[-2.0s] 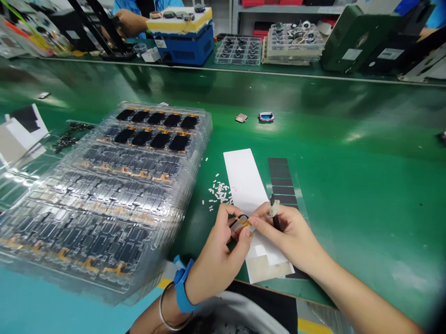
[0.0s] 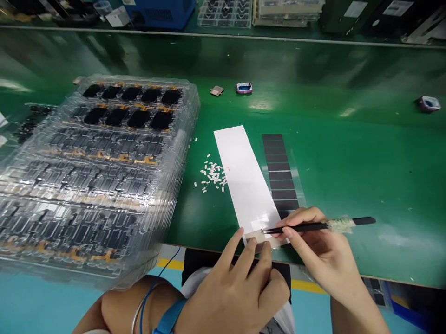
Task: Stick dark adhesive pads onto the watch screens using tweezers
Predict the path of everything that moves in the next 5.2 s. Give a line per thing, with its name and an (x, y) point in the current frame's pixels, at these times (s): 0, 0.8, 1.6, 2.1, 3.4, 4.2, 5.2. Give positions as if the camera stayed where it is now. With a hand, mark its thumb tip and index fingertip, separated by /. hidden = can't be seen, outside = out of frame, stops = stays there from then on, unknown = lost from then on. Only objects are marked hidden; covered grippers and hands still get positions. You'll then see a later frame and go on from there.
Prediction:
black tweezers with taped grip: (321, 225) (324, 225) (321, 225) (320, 224) (358, 216) (370, 214) (404, 255)
black watch screen with orange flex cable: hidden (248, 212) (249, 211) (248, 211) hidden (274, 224) (271, 215)
left hand: (269, 280)/(271, 275) (252, 205)/(251, 206) (247, 202)/(254, 208) (248, 203)/(252, 209) (290, 233)/(290, 240) (280, 224)/(286, 226) (278, 218)/(286, 223)
right hand: (285, 226)/(282, 231) (295, 215)/(304, 217) (289, 217)/(300, 217) (287, 215)/(299, 214) (313, 218)/(319, 216) (326, 215)/(336, 213) (335, 233)/(374, 241)

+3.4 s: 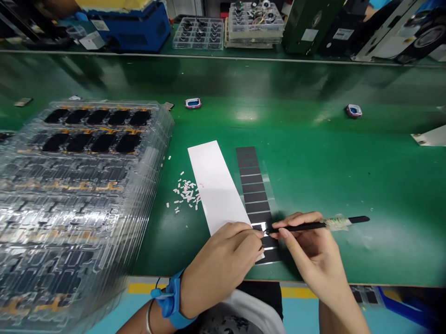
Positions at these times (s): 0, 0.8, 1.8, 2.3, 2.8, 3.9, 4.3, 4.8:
black tweezers with taped grip: (319, 225) (327, 222) (342, 267) (314, 268) (305, 263) (302, 262) (305, 262) (302, 266)
black watch screen with orange flex cable: hidden (245, 240) (240, 232) (235, 229) stops
dark adhesive pad: (268, 227) (273, 228) (254, 238) (240, 235) hidden hidden hidden hidden
left hand: (260, 248)/(261, 255) (251, 239)/(256, 241) (245, 235)/(255, 238) (238, 230)/(247, 196) (241, 233)/(245, 195) (239, 231)/(244, 195) (236, 230)/(245, 196) (238, 233)/(246, 198)
right hand: (282, 229)/(287, 226) (292, 226)/(301, 223) (291, 248)/(318, 256) (263, 246)/(287, 254) (258, 242)/(280, 249) (257, 240)/(278, 248) (260, 242)/(283, 251) (258, 242)/(276, 253)

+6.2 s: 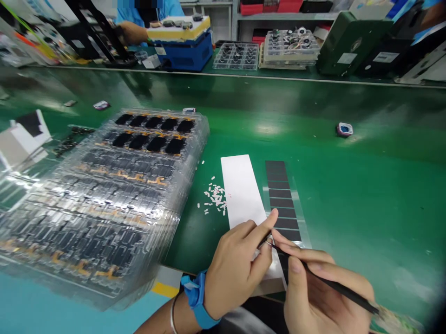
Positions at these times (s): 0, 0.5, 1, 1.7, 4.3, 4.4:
black tweezers with taped grip: (341, 289) (349, 272) (374, 240) (306, 109) (272, 266) (270, 272)
black watch screen with orange flex cable: (266, 238) (250, 236) (306, 194) (289, 120) (262, 121) (262, 121)
black watch screen with orange flex cable: (122, 139) (122, 139) (122, 139) (122, 139) (233, 231) (239, 230)
left hand: (264, 242)/(278, 210) (248, 225)/(253, 230) (243, 223)/(244, 207) (246, 230)/(249, 212) (248, 230)/(245, 233) (245, 229)/(247, 235)
right hand: (291, 258)/(312, 272) (314, 250)/(300, 250) (301, 200)/(308, 213) (289, 121)/(296, 122) (251, 233)/(252, 229) (253, 229)/(251, 225)

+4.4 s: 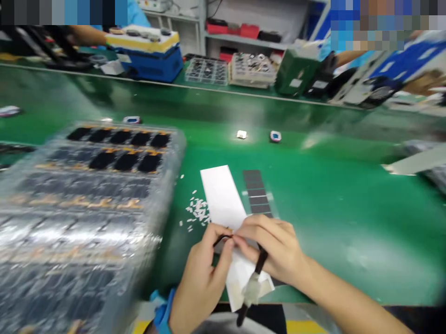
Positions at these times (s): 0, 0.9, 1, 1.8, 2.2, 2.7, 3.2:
black tweezers with taped grip: (255, 276) (253, 273) (272, 243) (267, 221) (267, 225) (269, 233) (311, 209)
black watch screen with orange flex cable: (223, 241) (223, 244) (243, 262) (230, 257) (224, 245) (223, 243) (225, 239)
left hand: (229, 240)/(231, 246) (230, 242)/(232, 246) (246, 263)/(251, 267) (237, 258)/(233, 253) (227, 242)/(226, 245) (227, 238)/(226, 243) (224, 235)/(224, 242)
right hand: (236, 239)/(234, 236) (240, 234)/(236, 237) (238, 219)/(238, 226) (231, 232)/(237, 242) (234, 238)/(236, 250) (231, 236)/(236, 247) (294, 213)/(276, 233)

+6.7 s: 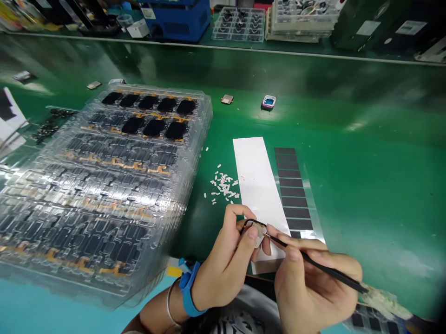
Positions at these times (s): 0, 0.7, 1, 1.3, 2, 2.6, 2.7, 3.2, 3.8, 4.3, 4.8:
black tweezers with taped grip: (334, 273) (335, 275) (335, 276) (334, 276) (395, 249) (376, 238) (375, 236) (434, 269) (426, 286) (420, 299) (396, 297)
black watch screen with orange flex cable: (254, 231) (255, 231) (254, 231) (253, 231) (271, 246) (277, 245) (277, 245) (281, 244) (278, 240) (276, 237) (279, 230)
dark adhesive pad: hidden hidden hidden hidden (296, 235) (296, 235) (296, 235) (308, 238) (298, 241) hidden hidden
left hand: (254, 226)/(258, 226) (253, 224)/(256, 228) (253, 224)/(256, 230) (255, 225)/(255, 230) (272, 248)/(276, 241) (297, 256)/(306, 258) (296, 253)/(305, 256) (290, 243)/(294, 244) (285, 238)/(308, 231) (283, 237)/(301, 216) (281, 232)/(293, 198)
right hand: (290, 246)/(314, 256) (288, 246)/(310, 256) (285, 247)/(312, 258) (284, 247)/(310, 257) (338, 239)/(350, 238) (321, 232)/(327, 231) (320, 231)/(326, 231) (357, 248)/(388, 254) (335, 253)/(380, 264) (325, 258)/(373, 268) (307, 251)/(350, 265)

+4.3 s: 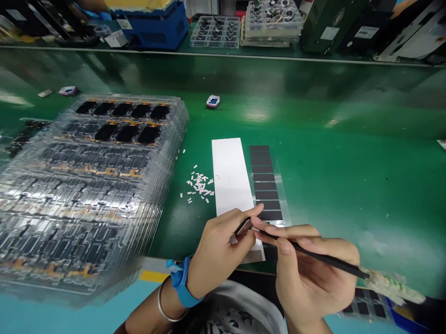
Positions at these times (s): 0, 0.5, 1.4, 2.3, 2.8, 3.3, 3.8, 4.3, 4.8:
black tweezers with taped grip: (336, 263) (323, 264) (319, 259) (319, 260) (317, 259) (319, 261) (326, 266) (259, 218) (294, 103)
black watch screen with orange flex cable: (243, 227) (245, 220) (246, 218) (247, 218) (246, 218) (245, 221) (247, 220) (241, 208) hidden
left hand: (250, 227)/(265, 206) (247, 222)/(257, 190) (247, 223)/(255, 190) (246, 222)/(256, 190) (248, 224)/(255, 189) (247, 223)/(258, 191) (247, 223)/(261, 193) unknown
right hand: (278, 240)/(301, 241) (265, 236)/(288, 242) (265, 233)/(282, 235) (264, 235)/(281, 232) (264, 235)/(279, 238) (267, 236)/(283, 240) (269, 235)/(282, 240) (254, 189)/(261, 190) (293, 100)/(301, 99)

